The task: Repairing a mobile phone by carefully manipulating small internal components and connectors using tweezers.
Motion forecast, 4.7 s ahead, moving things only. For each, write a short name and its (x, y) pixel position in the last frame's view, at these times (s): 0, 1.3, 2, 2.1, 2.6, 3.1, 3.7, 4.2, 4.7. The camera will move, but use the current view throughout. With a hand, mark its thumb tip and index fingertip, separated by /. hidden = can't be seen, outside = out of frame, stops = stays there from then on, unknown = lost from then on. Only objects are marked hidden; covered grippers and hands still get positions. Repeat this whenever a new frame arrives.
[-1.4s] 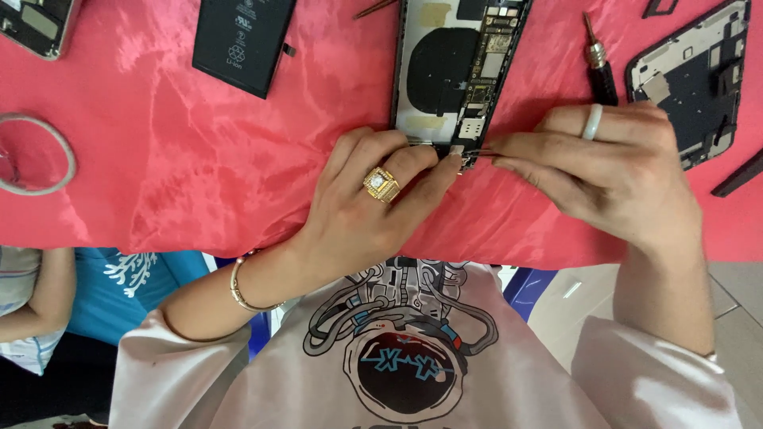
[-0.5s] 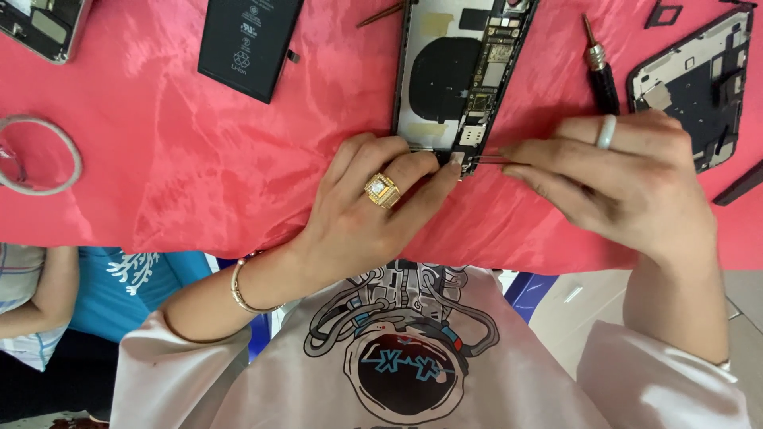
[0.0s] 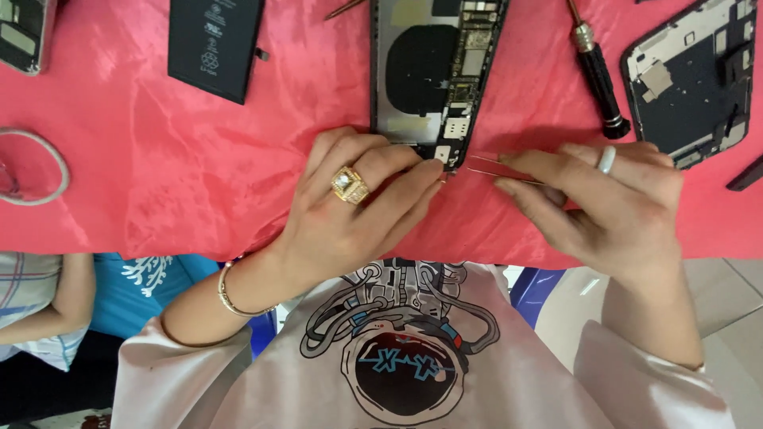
metal tweezers: (505, 173) (496, 175) (513, 238) (514, 243) (536, 248) (540, 271) (535, 271) (534, 282) (525, 276)
left hand: (436, 175)/(433, 166) (444, 179)/(440, 168) (473, 243)/(495, 225) (476, 247)/(501, 228) (482, 248)/(502, 241) (488, 275)/(506, 262) (493, 289)/(509, 272) (489, 283)/(505, 272) (485, 278)/(502, 266)
right hand: (496, 178)/(509, 162) (501, 180)/(509, 172) (514, 240)/(531, 238) (513, 245)/(533, 240) (528, 247)/(549, 239) (547, 260)/(560, 268) (508, 285)/(548, 257) (519, 285)/(549, 273) (516, 278)/(536, 274)

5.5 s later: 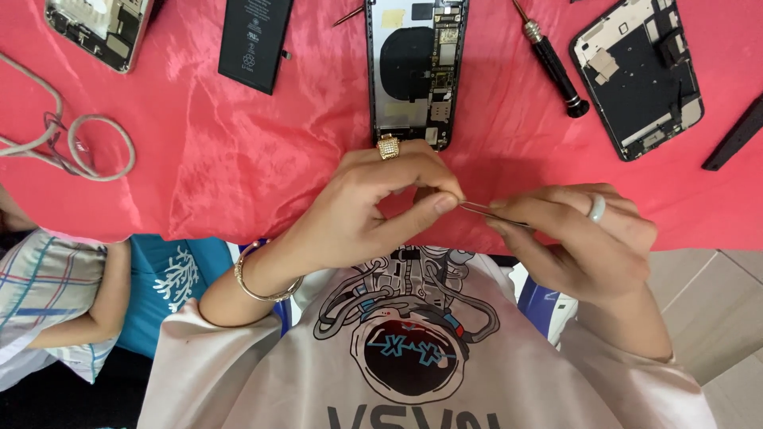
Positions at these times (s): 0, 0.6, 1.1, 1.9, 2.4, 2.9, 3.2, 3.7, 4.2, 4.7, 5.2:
metal tweezers: (491, 213) (481, 221) (481, 221) (498, 221) (502, 230) (492, 231) (491, 230) (493, 229) (490, 219) (495, 216) (499, 172)
left hand: (454, 201)/(459, 200) (453, 212)/(449, 217) (454, 213)/(450, 216) (455, 208)/(460, 211) (462, 217)/(468, 207) (460, 220)/(471, 206) (458, 219)/(469, 204) (461, 222)/(472, 206) (463, 218)/(472, 196) (462, 212)/(469, 193) (433, 156)/(428, 139)
right hand: (485, 221)/(498, 207) (491, 234)/(494, 218) (488, 235)/(494, 216) (486, 223)/(498, 211) (489, 232)/(512, 219) (483, 232)/(497, 228) (487, 228)/(500, 227) (485, 232)/(498, 227) (489, 225)/(500, 221) (490, 217)/(506, 212) (483, 172)/(495, 168)

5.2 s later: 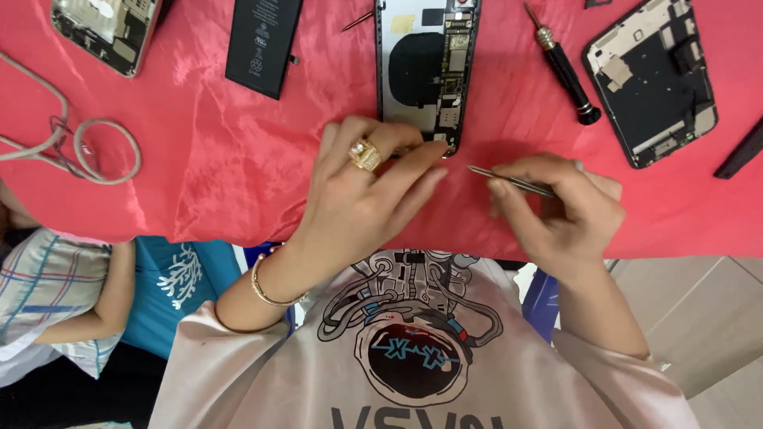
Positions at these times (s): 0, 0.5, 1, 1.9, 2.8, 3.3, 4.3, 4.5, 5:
metal tweezers: (510, 180) (492, 158) (489, 155) (488, 159) (506, 156) (500, 152) (474, 145) (463, 145) (456, 147)
left hand: (443, 163)/(438, 146) (441, 141)/(436, 136) (436, 136)/(436, 136) (429, 136)/(432, 136) (437, 136)/(434, 137) (443, 140)/(441, 138) (446, 141)/(441, 134) (440, 137)/(437, 137) (430, 134)/(430, 141)
right hand: (493, 180)/(507, 176) (473, 155)/(487, 155) (471, 153)/(485, 153) (471, 157)/(484, 154) (489, 150)/(501, 144) (499, 151)/(507, 146) (481, 148)/(485, 146) (476, 146)/(478, 145) (468, 145)/(471, 146)

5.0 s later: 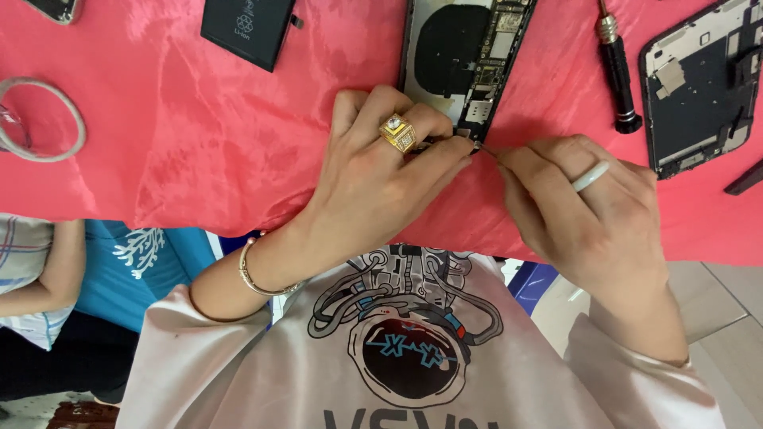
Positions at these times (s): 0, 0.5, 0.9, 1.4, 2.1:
metal tweezers: (494, 154) (511, 157) (510, 149) (511, 150) (526, 163)
left hand: (466, 136)/(465, 145) (473, 141)/(468, 144) (461, 138)/(469, 141) (452, 136)/(463, 145) (441, 142)/(456, 147)
right hand: (509, 154)/(513, 155) (523, 158)/(532, 161) (513, 145)/(518, 147) (504, 142)/(505, 139) (517, 148)/(518, 161)

